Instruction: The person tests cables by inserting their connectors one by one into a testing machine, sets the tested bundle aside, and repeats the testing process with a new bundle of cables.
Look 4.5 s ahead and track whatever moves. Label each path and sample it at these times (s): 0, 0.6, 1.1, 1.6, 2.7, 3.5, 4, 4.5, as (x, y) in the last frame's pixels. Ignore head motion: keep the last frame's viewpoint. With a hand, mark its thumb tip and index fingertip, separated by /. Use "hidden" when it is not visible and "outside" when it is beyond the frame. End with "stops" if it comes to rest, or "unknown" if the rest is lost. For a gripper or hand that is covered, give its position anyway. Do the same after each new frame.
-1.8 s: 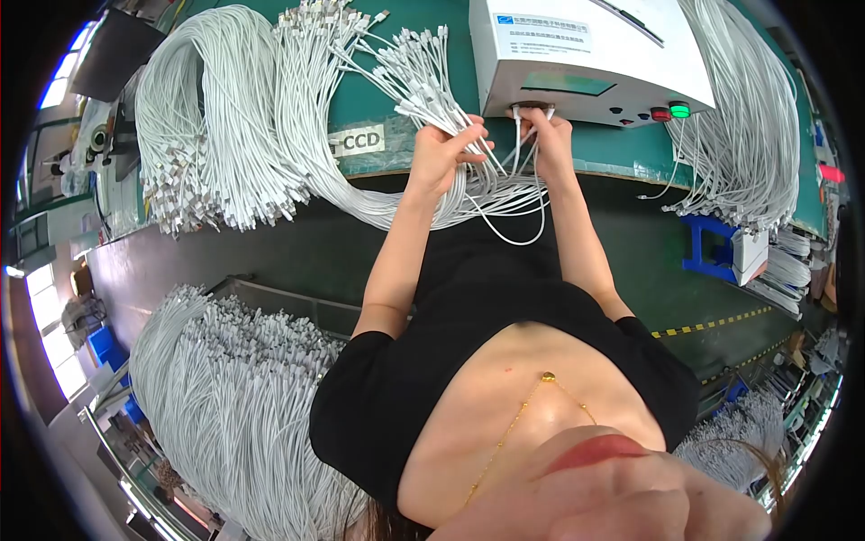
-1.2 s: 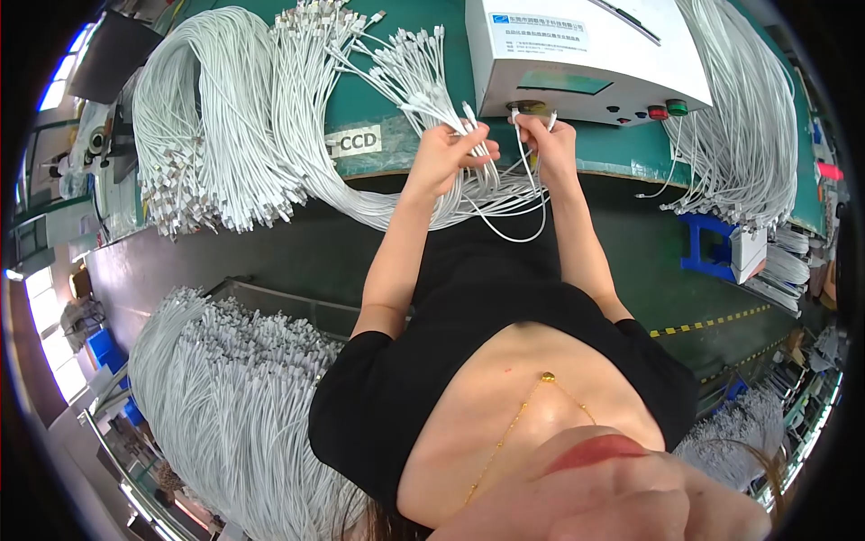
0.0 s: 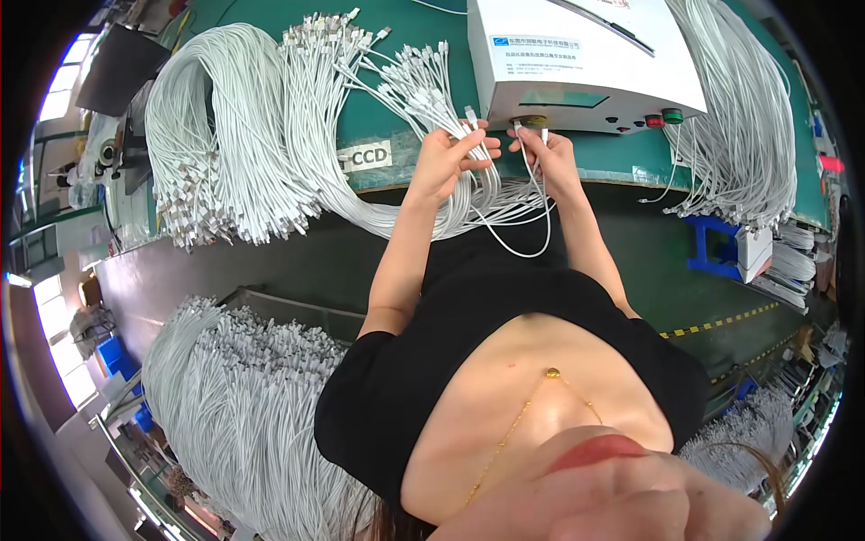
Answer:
left hand: (481, 130)/(484, 129) (492, 150)/(486, 144) (484, 147)/(482, 136) (491, 154)/(485, 147) (503, 160)/(504, 152) (496, 155)/(496, 151) (485, 143)/(486, 135) (475, 142)/(481, 135)
right hand: (520, 129)/(511, 134) (508, 147)/(501, 146) (519, 130)/(514, 135) (507, 146)/(503, 149) (509, 142)/(504, 143) (510, 138)/(503, 140) (514, 139)/(513, 141) (520, 127)/(519, 135)

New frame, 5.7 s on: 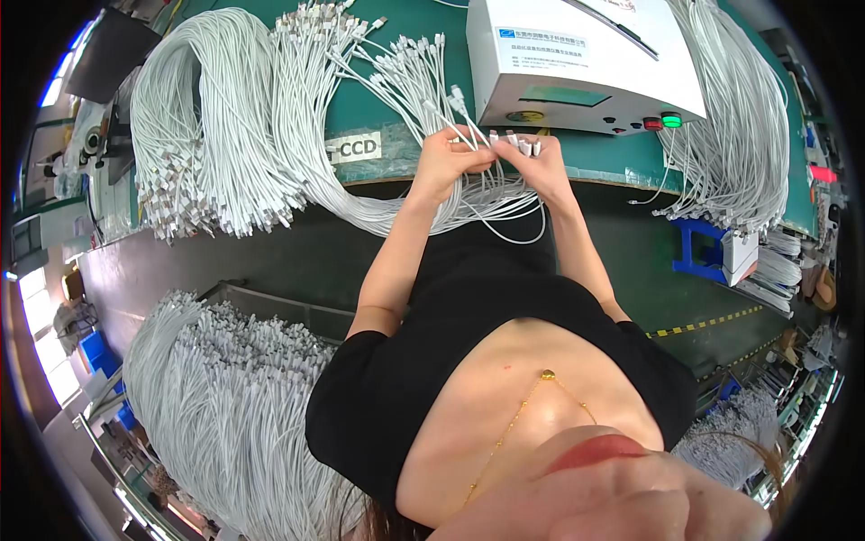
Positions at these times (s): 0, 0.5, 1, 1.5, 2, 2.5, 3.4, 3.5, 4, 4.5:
small bundle of white cables: (497, 173) (497, 173) (507, 177) (508, 178) (510, 181) (521, 177) (526, 182) (528, 183) (523, 188) (529, 182)
left hand: (488, 151)/(482, 139) (464, 123)/(471, 116) (499, 155)/(501, 155) (479, 134)/(488, 134) (494, 155)/(498, 157) (481, 136)/(487, 130) (488, 155)/(489, 142) (485, 151)/(487, 136) (494, 152)/(485, 139) (448, 111)/(398, 75)
right hand: (499, 142)/(498, 146) (518, 124)/(516, 128) (507, 138)/(503, 137) (520, 122)/(520, 127) (502, 147)/(498, 145) (517, 125)/(516, 131) (517, 123)/(514, 128) (517, 126)/(515, 130) (503, 141)/(500, 144) (519, 128)/(518, 134)

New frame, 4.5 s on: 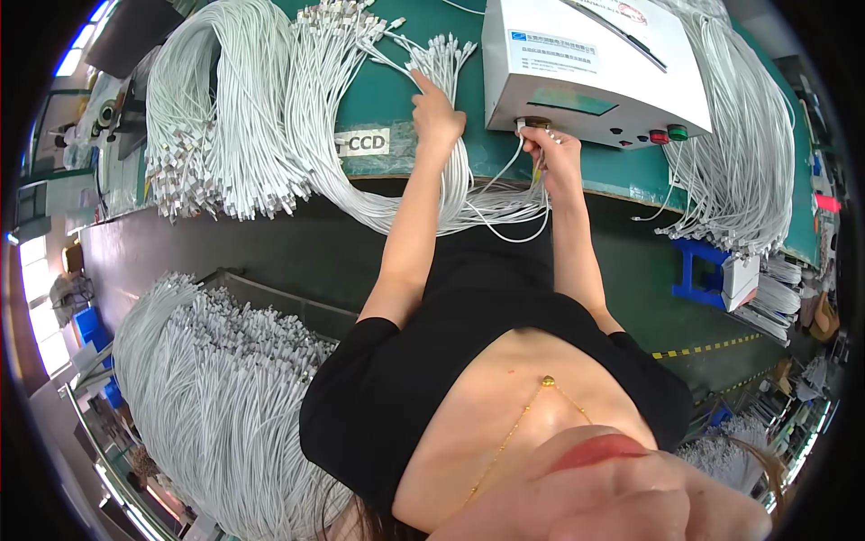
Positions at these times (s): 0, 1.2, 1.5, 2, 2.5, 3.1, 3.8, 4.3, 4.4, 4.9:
bundle of white cables: (439, 92) (473, 176) (477, 154) (465, 147) (472, 147) (467, 144) (462, 145) (478, 157) (478, 158) (465, 150)
left hand: (458, 113)/(412, 74) (489, 165)/(487, 157) (493, 144)/(489, 134) (485, 144)/(473, 129) (488, 150)/(485, 139) (491, 152)/(480, 138) (480, 139)/(475, 124) (500, 161)/(494, 150) (502, 161)/(495, 150) (485, 150)/(480, 141)
right hand: (527, 133)/(525, 139) (523, 142)/(516, 141) (525, 137)/(518, 140) (524, 125)/(515, 128) (527, 136)/(527, 144) (518, 132)/(505, 134) (527, 127)/(523, 129) (508, 142)/(506, 140) (509, 144)/(507, 139) (520, 136)/(509, 138)

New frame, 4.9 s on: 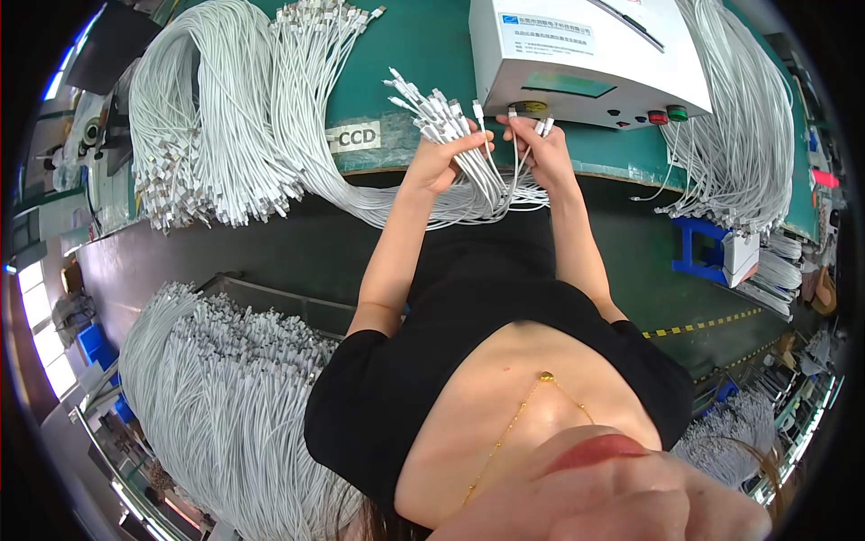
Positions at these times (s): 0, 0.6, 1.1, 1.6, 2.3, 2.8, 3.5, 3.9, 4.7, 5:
left hand: (480, 138)/(474, 129) (478, 133)/(471, 122) (473, 125)/(465, 116) (499, 148)/(493, 133) (478, 141)/(471, 126) (491, 148)/(486, 132) (489, 152)/(486, 138) (487, 143)/(483, 129) (481, 140)/(475, 124) (489, 140)/(482, 127)
right hand: (515, 122)/(504, 125) (518, 118)/(509, 121) (516, 111)/(508, 113) (508, 131)/(504, 135) (511, 115)/(505, 117) (508, 128)/(499, 129) (565, 111)/(565, 107) (516, 125)/(507, 125) (509, 118)/(500, 121) (517, 122)/(513, 125)

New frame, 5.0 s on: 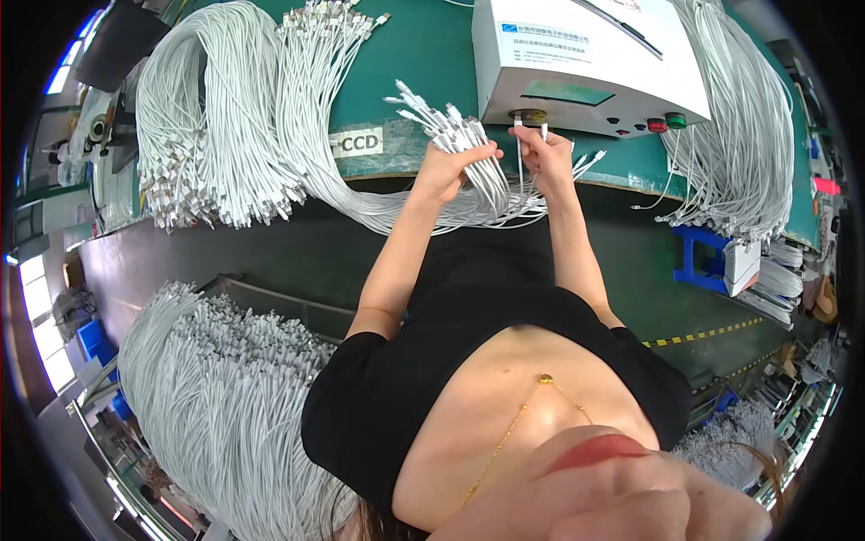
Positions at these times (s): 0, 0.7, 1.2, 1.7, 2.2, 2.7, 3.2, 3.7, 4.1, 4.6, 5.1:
bundle of white cables: (472, 151) (458, 142) (469, 149) (460, 146) (471, 151) (463, 146) (474, 152) (450, 144) (449, 145) (469, 148) (455, 142)
left hand: (489, 148)/(483, 134) (468, 136)/(468, 119) (489, 148)/(484, 138) (479, 140)/(473, 131) (493, 153)/(485, 142) (483, 139)/(476, 130) (495, 154)/(490, 141) (472, 136)/(469, 127) (473, 134)/(470, 124) (496, 152)/(492, 148) (473, 138)/(469, 128)
right hand: (518, 130)/(513, 133) (518, 122)/(514, 126) (499, 136)/(494, 141) (519, 122)/(521, 131) (505, 139)/(500, 144) (521, 121)/(524, 126) (511, 134)/(507, 137) (514, 128)/(509, 131) (515, 123)/(512, 124) (498, 136)/(494, 139) (522, 121)/(523, 131)

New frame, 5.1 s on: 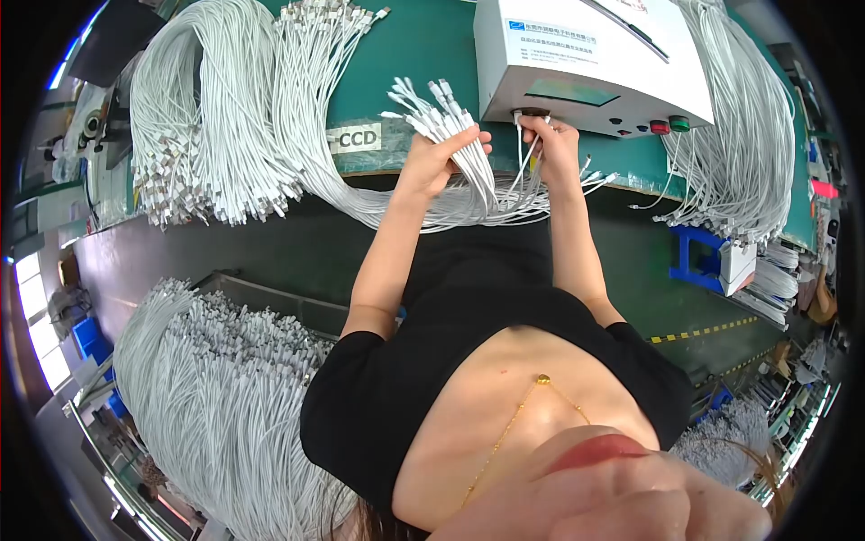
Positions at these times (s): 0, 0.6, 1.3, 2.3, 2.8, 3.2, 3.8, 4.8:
bundle of white cables: (457, 139) (464, 141) (462, 144) (467, 147) (452, 142) (458, 147) (465, 141) (431, 132)
left hand: (476, 136)/(471, 126) (493, 149)/(485, 139) (486, 147)/(478, 132) (491, 148)/(483, 135) (471, 131)/(471, 125) (485, 149)/(479, 136) (480, 149)/(480, 134) (428, 123)/(430, 119)
right hand: (525, 120)/(525, 130) (517, 129)/(512, 136) (510, 130)/(502, 132) (498, 138)/(492, 140) (523, 121)/(522, 124) (518, 121)/(506, 122) (524, 119)/(527, 127) (602, 162)/(600, 161)

